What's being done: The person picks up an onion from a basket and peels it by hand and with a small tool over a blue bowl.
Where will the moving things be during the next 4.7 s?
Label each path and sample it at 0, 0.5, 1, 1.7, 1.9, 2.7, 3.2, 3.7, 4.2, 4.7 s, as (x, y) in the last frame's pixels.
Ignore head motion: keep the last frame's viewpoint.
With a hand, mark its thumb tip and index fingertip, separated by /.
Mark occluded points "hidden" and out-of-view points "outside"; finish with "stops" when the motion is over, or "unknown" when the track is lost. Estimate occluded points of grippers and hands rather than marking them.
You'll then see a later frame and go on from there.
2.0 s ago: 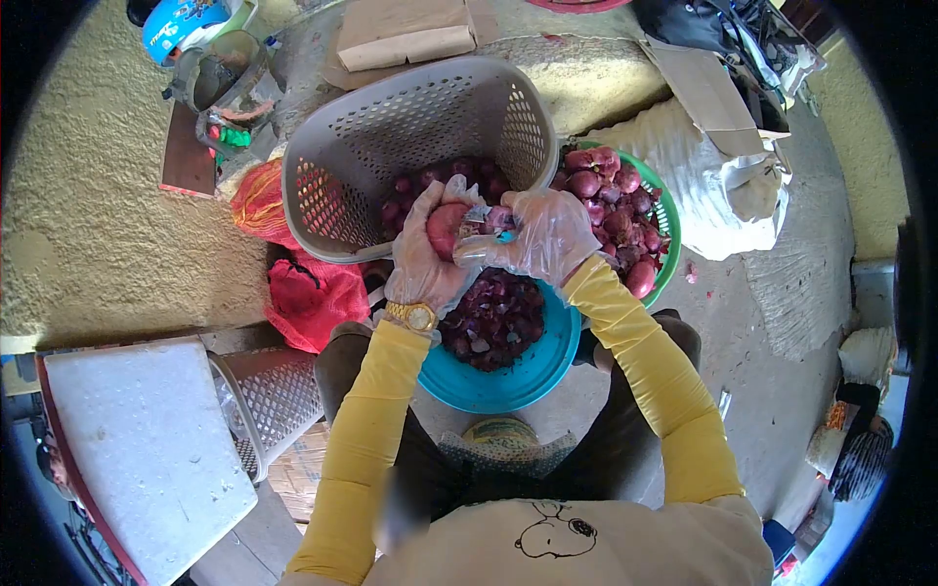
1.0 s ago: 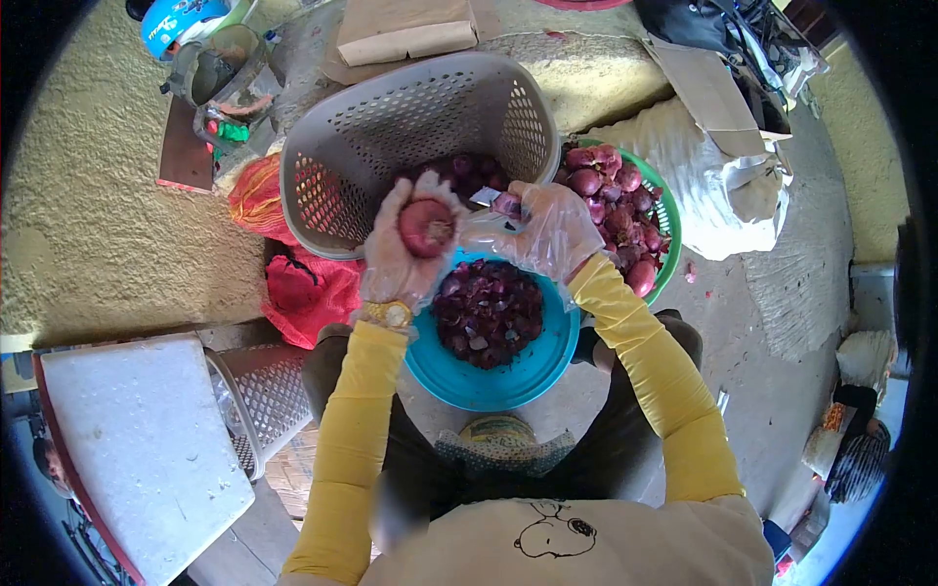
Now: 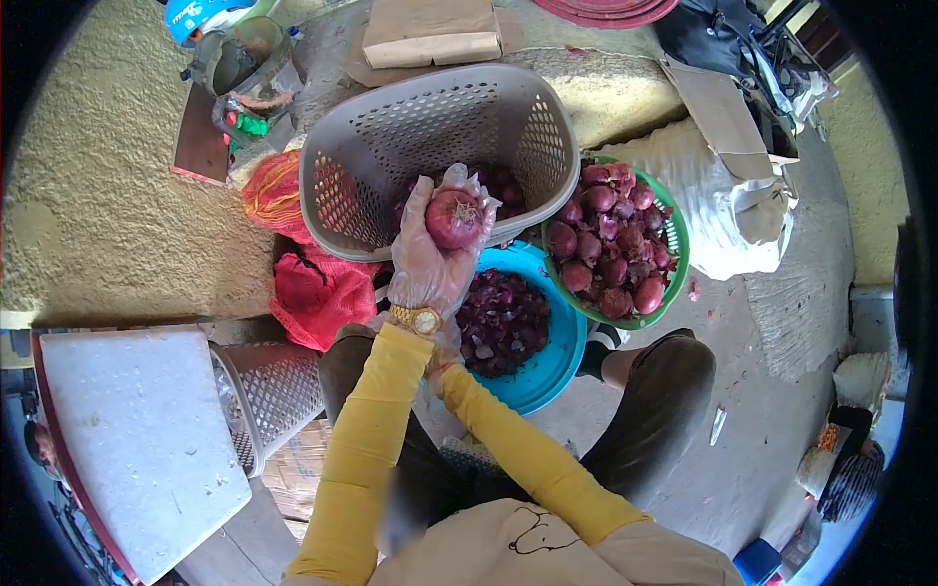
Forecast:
large red onion: (454, 218) (475, 233) (499, 238) (489, 246) (489, 246) (488, 250) (487, 247) (480, 240) (484, 241) (460, 240)
small red-handled knife: (530, 219) (533, 221) (528, 225) (514, 236) (514, 236) (518, 238) (518, 240) (508, 237) (517, 235) (495, 240)
left hand: (419, 181)/(453, 172) (451, 180)/(492, 190) (524, 233)/(513, 206) (491, 222)/(508, 213) (503, 236)/(493, 185) (499, 251)/(493, 184) (468, 185)/(514, 221) (452, 193)/(496, 206) (474, 194)/(506, 197) (432, 207)/(459, 201)
right hand: (453, 299)/(427, 311) (560, 220)/(552, 233) (514, 277)/(552, 223) (501, 286)/(510, 222) (505, 281)/(517, 221) (510, 280)/(540, 228) (504, 283)/(537, 238) (488, 271)/(528, 244) (500, 269)/(519, 242) (464, 260)/(485, 250)

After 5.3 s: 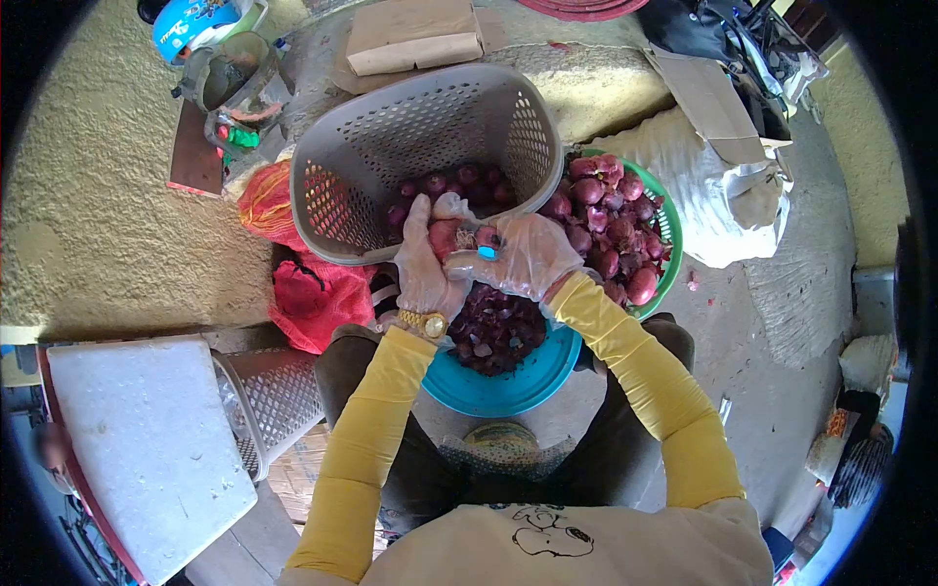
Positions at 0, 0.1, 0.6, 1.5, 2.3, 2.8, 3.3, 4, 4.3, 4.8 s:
large red onion: (448, 240) (439, 239) (454, 241) (446, 241) (445, 238) (438, 237) (444, 241) (415, 234) (416, 229) (418, 224)
small red-handled knife: (476, 237) (470, 236) (482, 235) (484, 236) (485, 232) (475, 239) (481, 239) (471, 260) (494, 283) (481, 221)
left hand: (415, 201)/(445, 201) (405, 207)/(437, 203) (432, 201)/(461, 207) (410, 198)/(456, 205) (406, 200)/(456, 195) (399, 206)/(437, 206) (408, 216)/(449, 205) (370, 204)/(404, 194) (383, 196)/(410, 189) (388, 198)/(414, 192)
right hand: (456, 270)/(496, 248) (440, 267)/(479, 254) (463, 264)/(497, 251) (454, 248)/(472, 251) (457, 243)/(463, 233) (448, 248)/(461, 255) (454, 244)/(460, 246) (473, 266)/(478, 262) (491, 318)/(512, 277) (484, 228)/(511, 248)

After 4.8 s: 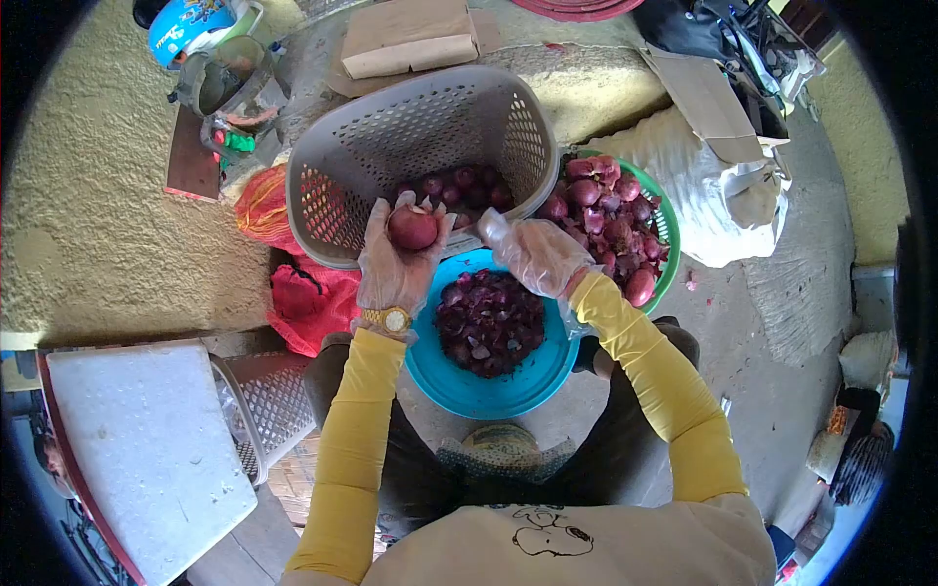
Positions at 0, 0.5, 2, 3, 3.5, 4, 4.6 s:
large red onion: (413, 229) (407, 218) (448, 225) (453, 231) (433, 229) (433, 232) (455, 241)
small red-handled knife: (476, 224) (506, 247) (489, 219) (494, 241) (491, 272) (489, 298) (495, 233)
left hand: (383, 202)/(409, 196) (371, 194)/(397, 188) (415, 189)/(465, 190) (418, 191)/(468, 200) (404, 192)/(439, 193) (419, 199)/(441, 194) (457, 226)/(454, 203)
right hand: (479, 232)/(506, 251) (485, 233)/(486, 246) (460, 254)/(504, 229) (465, 255)/(480, 260) (478, 326)/(521, 300) (487, 336)/(506, 297) (468, 268)/(501, 255)

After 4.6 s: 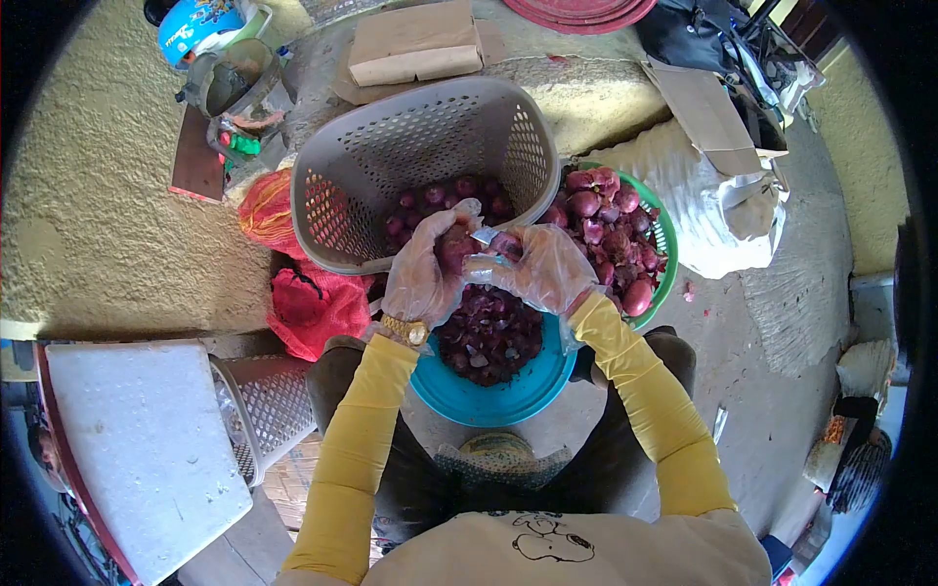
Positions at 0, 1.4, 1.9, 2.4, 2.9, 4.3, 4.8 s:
large red onion: (457, 249) (460, 247) (444, 236) (461, 243) (469, 248) (471, 247) (463, 241)
small red-handled knife: (497, 242) (493, 289) (495, 310) (504, 241) (507, 241) (512, 245) (491, 298)
left hand: (460, 234)/(457, 212) (440, 208)/(464, 209) (415, 206)/(443, 201) (470, 239)/(468, 210) (468, 230)/(491, 216) (488, 271)/(471, 199) (465, 241)/(459, 200)
right hand: (470, 275)/(502, 263) (473, 321)/(498, 305) (488, 346)/(518, 304) (474, 282)/(506, 253) (484, 270)/(510, 242) (484, 264)/(503, 253) (474, 330)/(508, 302)

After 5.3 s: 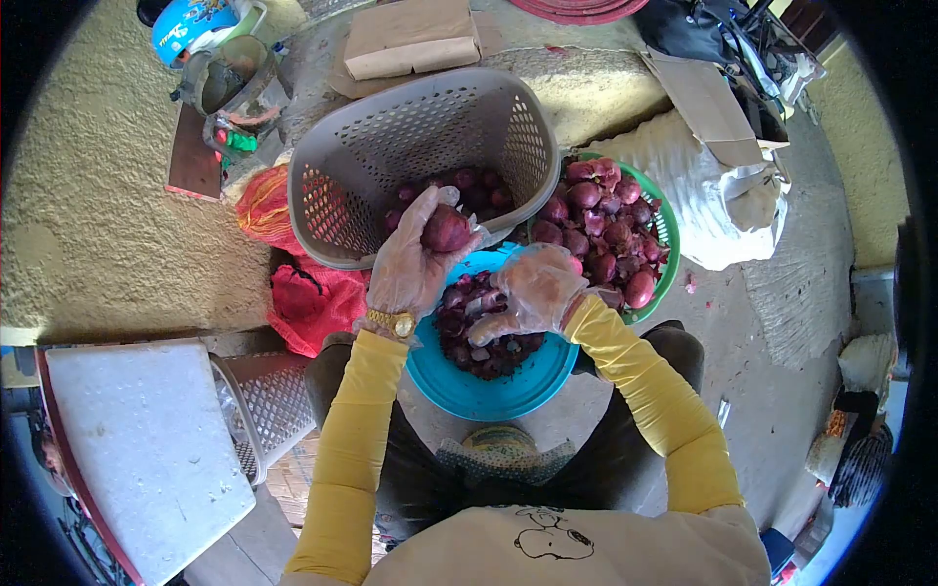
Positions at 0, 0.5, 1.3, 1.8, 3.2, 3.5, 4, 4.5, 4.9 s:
large red onion: (447, 229) (464, 241) (466, 240) (472, 240) (451, 230) (449, 229) (448, 228) (464, 250) (474, 254)
small red-handled knife: (490, 300) (507, 236) (506, 241) (514, 239) (499, 296) (502, 304) (507, 304) (509, 252) (511, 249)
left hand: (421, 201)/(441, 191) (450, 205)/(478, 207) (449, 202)/(481, 205) (460, 206)/(488, 212) (427, 202)/(453, 197) (426, 203)/(453, 199) (422, 199)/(450, 196) (455, 228)/(471, 215) (479, 268)/(477, 214)
right hand: (486, 338)/(511, 295) (479, 276)/(512, 233) (477, 273)/(515, 247) (485, 262)/(511, 243) (484, 335)/(522, 307) (494, 323)/(522, 308) (511, 314)/(507, 300) (489, 302)/(523, 255) (487, 298)/(513, 247)

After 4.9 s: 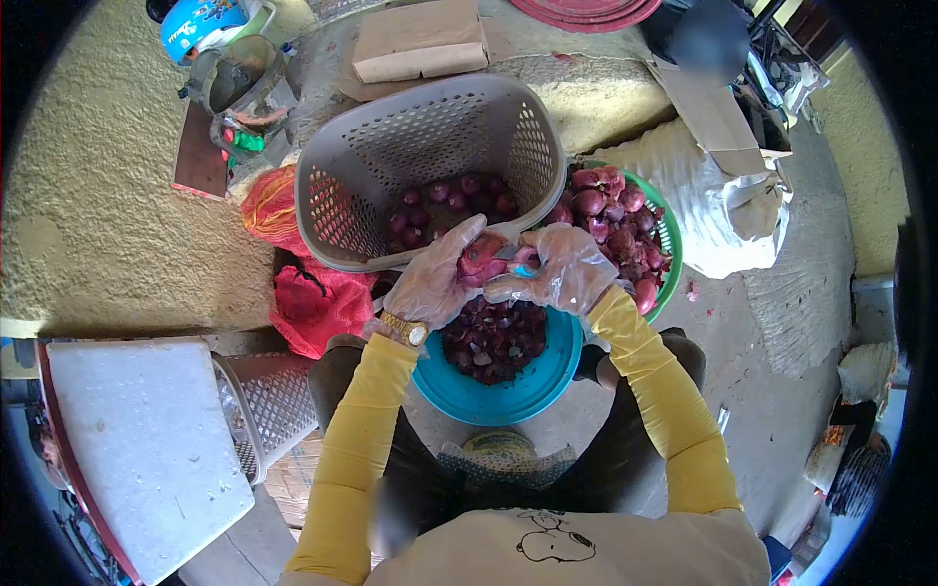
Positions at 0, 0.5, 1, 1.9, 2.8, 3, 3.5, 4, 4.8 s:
small red-handled knife: (517, 255) (520, 260) (525, 260) (503, 289) (514, 256) (516, 259) (521, 266) (508, 293) (516, 258)
left hand: (485, 273)/(485, 220) (487, 260)/(494, 230) (484, 226)/(510, 237) (460, 216)/(483, 220) (485, 270)/(482, 219) (481, 276)/(478, 224) (484, 229)/(508, 241) (465, 221)/(482, 222) (458, 213)/(485, 216)
right hand: (493, 303)/(520, 253) (494, 302)/(503, 248) (501, 287)/(531, 263) (488, 326)/(522, 301) (489, 304)/(524, 259) (491, 299)/(521, 264) (498, 293)/(525, 267) (489, 321)/(521, 294) (487, 309)/(515, 271)

